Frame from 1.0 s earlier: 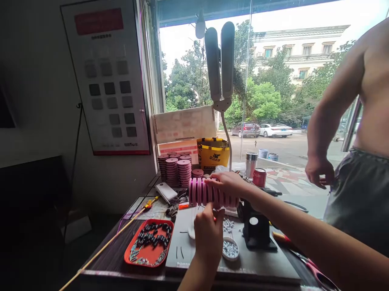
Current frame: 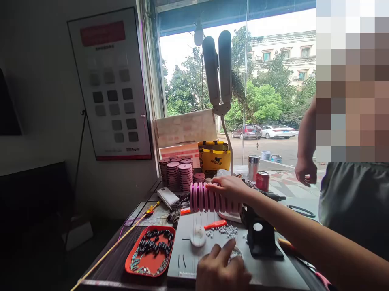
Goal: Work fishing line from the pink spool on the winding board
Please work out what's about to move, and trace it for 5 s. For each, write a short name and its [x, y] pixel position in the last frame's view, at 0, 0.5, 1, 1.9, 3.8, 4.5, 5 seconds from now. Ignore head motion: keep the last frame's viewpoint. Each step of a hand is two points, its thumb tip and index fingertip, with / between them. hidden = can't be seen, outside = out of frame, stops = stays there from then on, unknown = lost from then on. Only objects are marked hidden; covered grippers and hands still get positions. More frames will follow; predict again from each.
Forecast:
left hand: [243, 268]/[242, 265] [201, 216]/[205, 222] [213, 237]/[214, 247] [257, 255]/[253, 230] unknown
right hand: [205, 184]/[214, 189] [205, 183]/[215, 190] [206, 185]/[214, 188] [205, 183]/[214, 190] [253, 221]/[254, 206] [217, 183]/[214, 178] [206, 184]/[212, 190]

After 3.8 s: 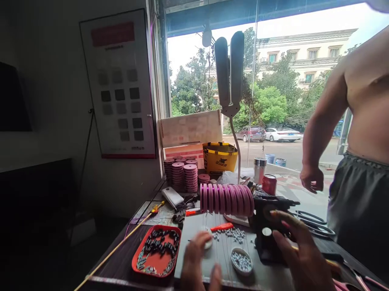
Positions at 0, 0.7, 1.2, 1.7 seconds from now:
right hand: [264, 223]/[263, 208] [226, 184]/[222, 179] [214, 185]/[220, 191] [214, 185]/[218, 190]

